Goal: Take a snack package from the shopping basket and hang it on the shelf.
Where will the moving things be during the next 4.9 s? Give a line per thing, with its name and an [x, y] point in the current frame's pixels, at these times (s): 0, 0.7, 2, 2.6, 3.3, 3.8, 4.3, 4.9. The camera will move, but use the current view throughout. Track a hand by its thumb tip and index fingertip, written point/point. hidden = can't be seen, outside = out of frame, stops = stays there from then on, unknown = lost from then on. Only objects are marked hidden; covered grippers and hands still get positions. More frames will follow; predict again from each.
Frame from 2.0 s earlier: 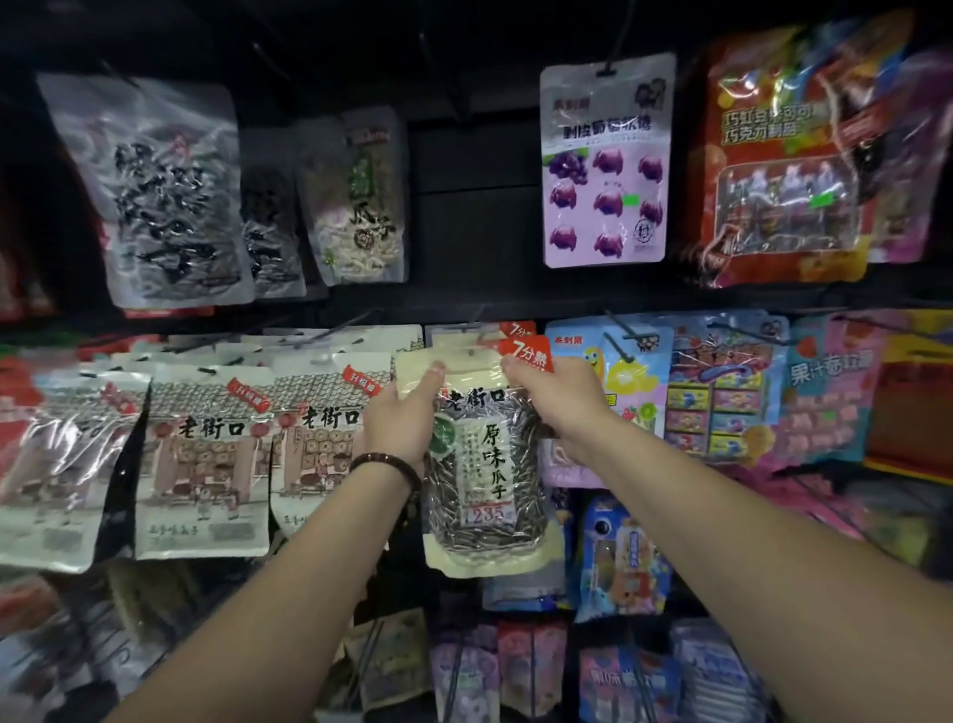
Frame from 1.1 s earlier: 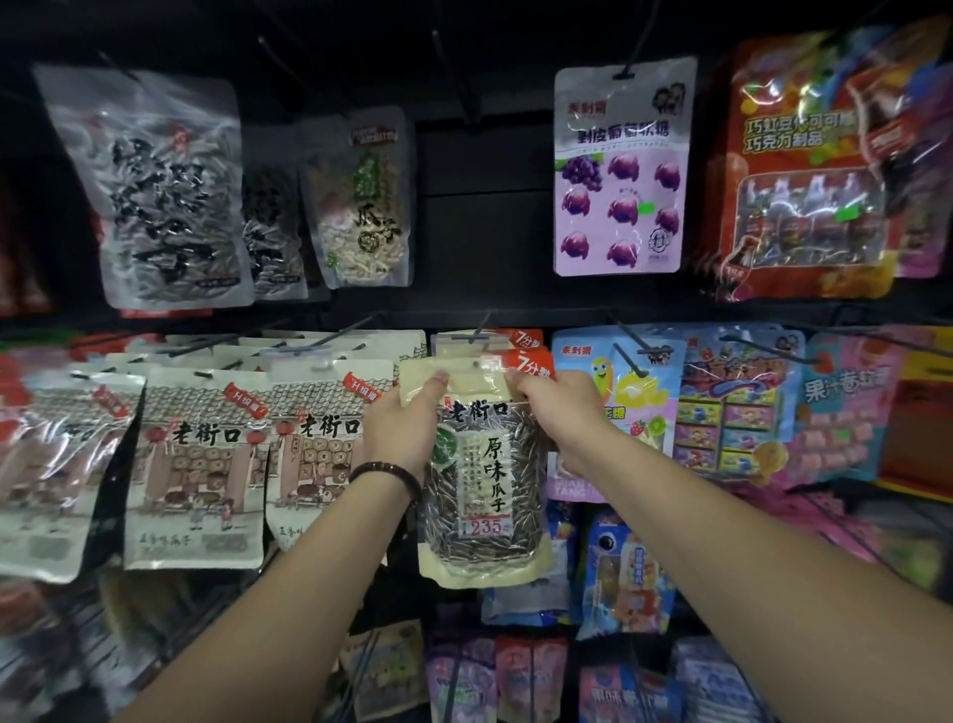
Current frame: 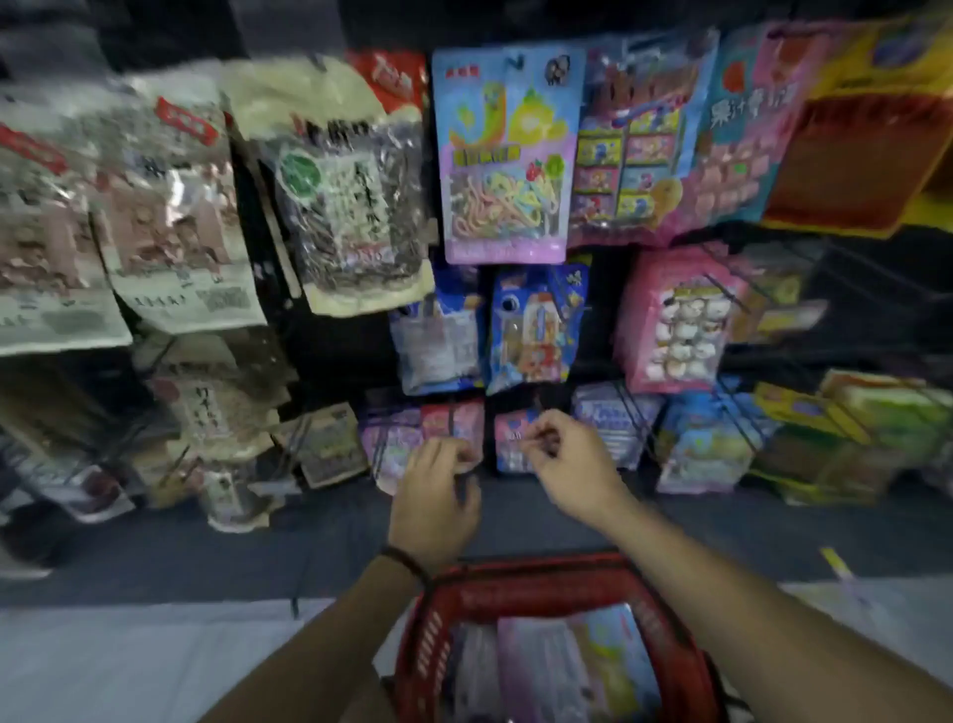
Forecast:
blue and pink marshmallow bag: [578, 666] [583, 666] [565, 639] [566, 557] [549, 517] [532, 449] [515, 288] [520, 251]
left hand: [469, 484]/[471, 464] [546, 699]/[542, 694] [536, 661]/[520, 628] [547, 578]/[494, 543] [521, 511]/[522, 491] [498, 387]/[504, 382] [480, 103]/[467, 167] [460, 54]/[470, 113]
right hand: [526, 451]/[529, 451] [631, 697]/[616, 698] [614, 618]/[601, 613] [598, 595]/[596, 575] [610, 494]/[609, 467] [608, 369]/[612, 355] [576, 102]/[595, 120] [576, 29]/[606, 53]

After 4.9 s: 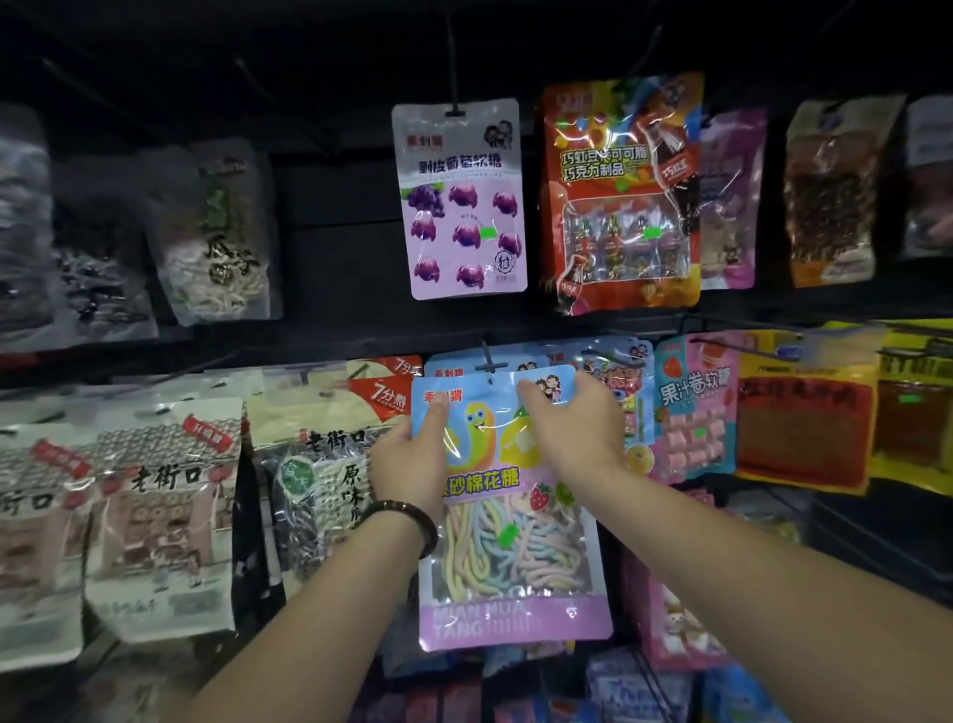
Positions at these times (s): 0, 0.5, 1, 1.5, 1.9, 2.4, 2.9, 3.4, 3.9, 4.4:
blue and pink marshmallow bag: [506, 507] [509, 513] [514, 516] [497, 464] [482, 422] stops
left hand: [441, 390]/[450, 426] [441, 392]/[447, 434] [439, 401]/[451, 430] [443, 407]/[429, 416] [505, 579]/[470, 525] outside outside outside outside outside
right hand: [533, 374]/[560, 379] [527, 381]/[562, 410] [529, 384]/[551, 411] [537, 400]/[575, 387] [585, 603]/[595, 576] outside outside outside outside outside

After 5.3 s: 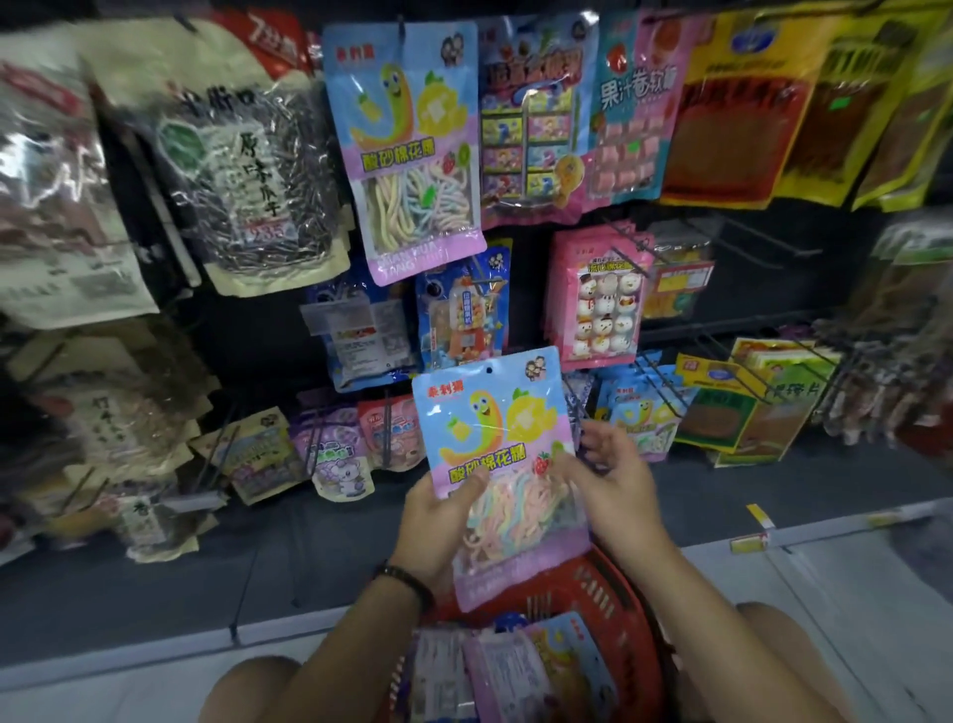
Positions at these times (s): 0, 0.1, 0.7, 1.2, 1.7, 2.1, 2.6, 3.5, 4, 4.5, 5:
blue and pink marshmallow bag: [500, 477] [507, 478] [489, 437] [457, 288] [438, 181] [436, 190] [422, 167] hidden hidden hidden hidden
blue and pink marshmallow bag: [539, 671] [539, 671] [539, 671] hidden hidden hidden hidden [526, 656] [524, 647] [526, 641] [522, 636]
left hand: [483, 473]/[482, 454] [485, 466]/[482, 451] [448, 393]/[448, 388] [393, 186]/[392, 193] [356, 29]/[358, 93] [352, 44]/[361, 92] [352, 98]/[319, 78] [466, 639]/[478, 625] [471, 642]/[482, 630] [478, 648]/[483, 636] [481, 654]/[479, 635]
right hand: [556, 453]/[572, 430] [556, 437]/[559, 425] [537, 356]/[529, 354] [512, 167]/[516, 210] [473, 12]/[518, 60] [462, 21]/[506, 63] [463, 94]/[488, 122] [537, 628]/[545, 639] [541, 657]/[553, 633] [554, 692]/[540, 624] [531, 643]/[526, 628]

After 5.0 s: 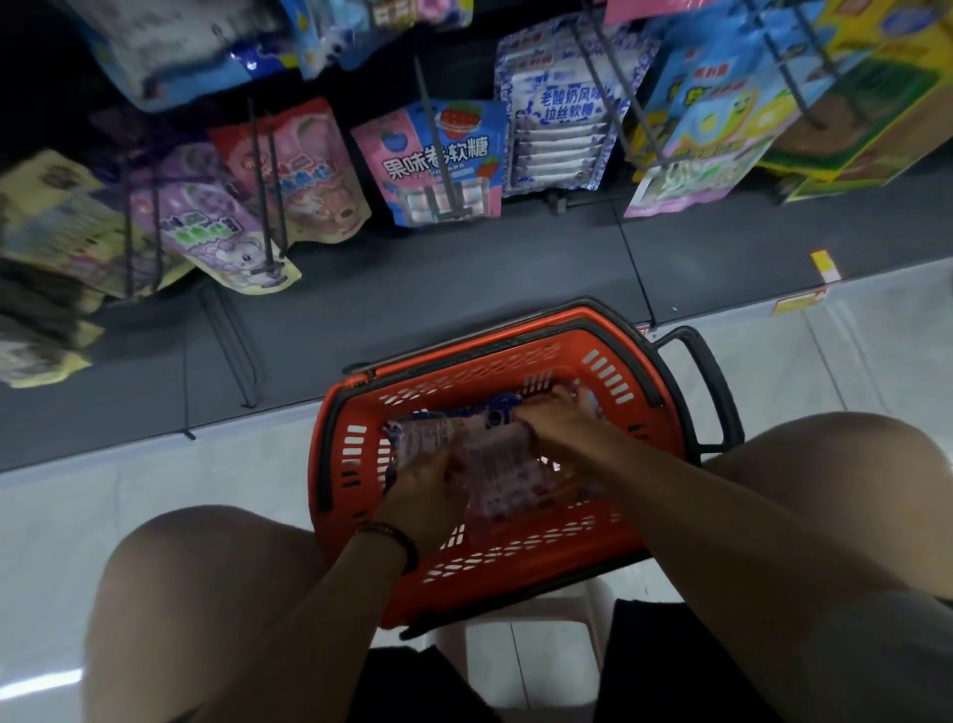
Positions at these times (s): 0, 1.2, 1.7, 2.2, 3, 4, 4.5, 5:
blue and pink marshmallow bag: [518, 462] [526, 455] [397, 376] [452, 386] hidden hidden hidden hidden
left hand: [467, 482]/[464, 456] [479, 503]/[476, 465] [506, 446]/[479, 378] [319, 354]/[387, 345] unknown
right hand: [526, 446]/[521, 426] [595, 471]/[584, 430] [460, 529]/[405, 451] [550, 247]/[539, 228] unknown

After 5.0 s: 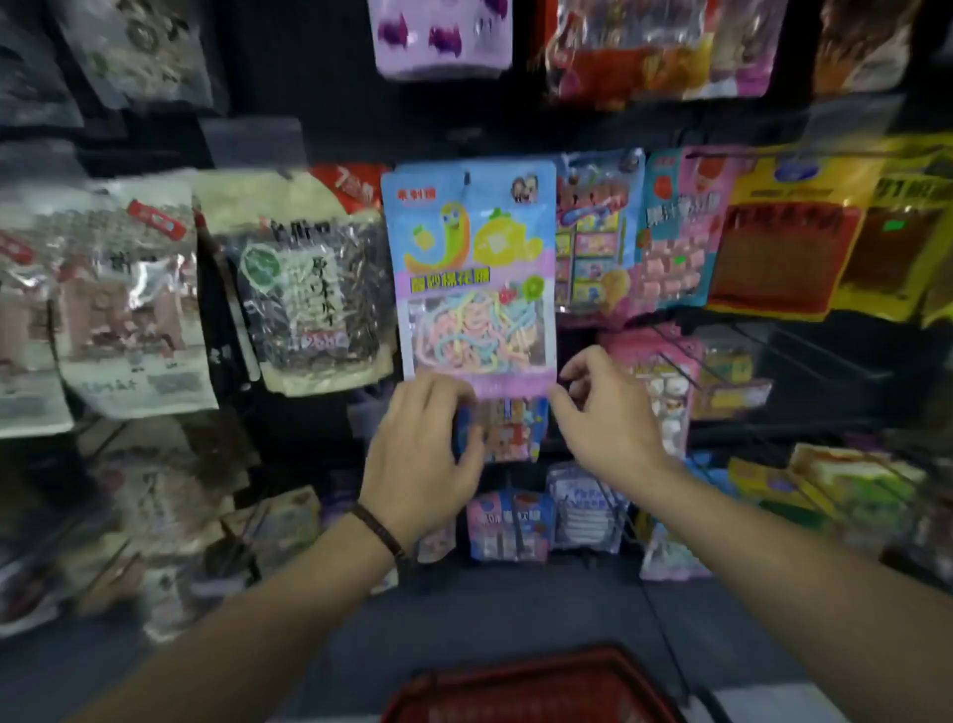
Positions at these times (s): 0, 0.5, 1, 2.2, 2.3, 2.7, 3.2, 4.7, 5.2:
dark blue candy machine bag: hidden outside outside outside outside outside [542, 710] [544, 538] [552, 481]
left hand: [473, 427]/[465, 408] outside outside outside outside outside/[490, 721] [500, 668]/[447, 646] [489, 498]/[482, 488] [496, 457]/[493, 448]
right hand: [552, 382]/[566, 381] outside outside outside outside [586, 658]/[554, 651] [548, 695]/[547, 653] [563, 476]/[562, 479] [569, 440]/[573, 454]

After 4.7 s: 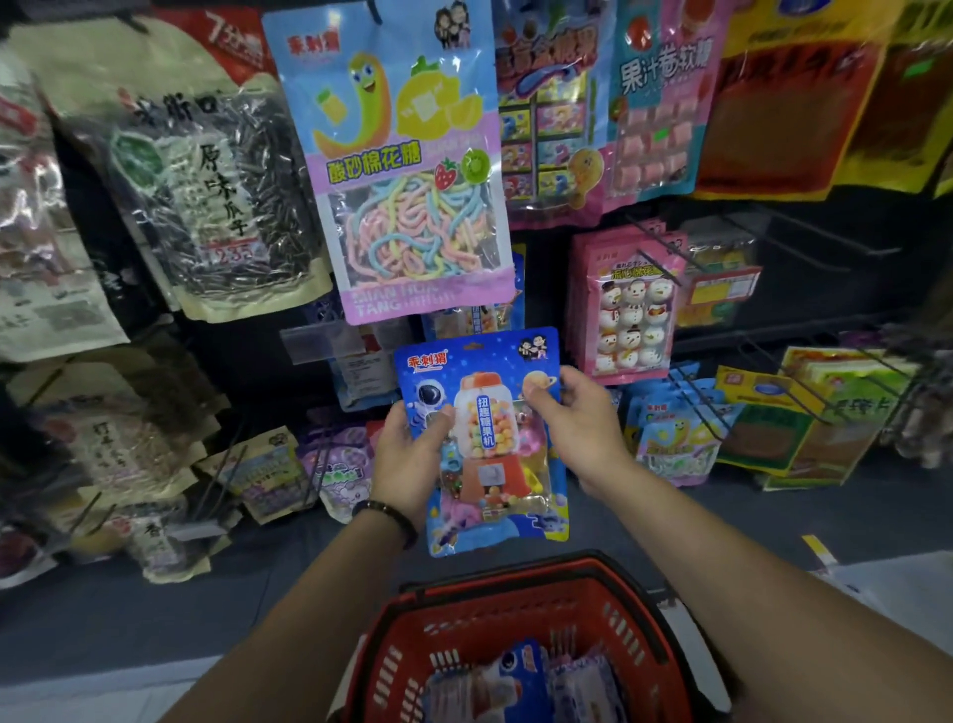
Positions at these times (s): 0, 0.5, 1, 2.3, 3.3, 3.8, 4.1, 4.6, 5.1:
dark blue candy machine bag: [485, 443] [497, 391] [487, 357] stops
dark blue candy machine bag: [491, 689] [491, 689] [491, 689] [500, 691] [501, 690] [513, 702] [514, 672] [517, 644] [516, 666]
left hand: [450, 413]/[443, 403] [458, 370]/[454, 361] [449, 344]/[433, 347] [466, 686]/[470, 673] [486, 670]/[477, 682] outside/[475, 675] [499, 712]/[464, 679] outside/[515, 672] [487, 697]/[485, 663]
right hand: [528, 383]/[527, 387] [536, 346]/[542, 361] [523, 346]/[536, 351] [547, 717]/[564, 712] [527, 668]/[516, 667] [574, 628]/[562, 643] [570, 664]/[563, 659] [527, 717]/[532, 667] [572, 652]/[588, 621]

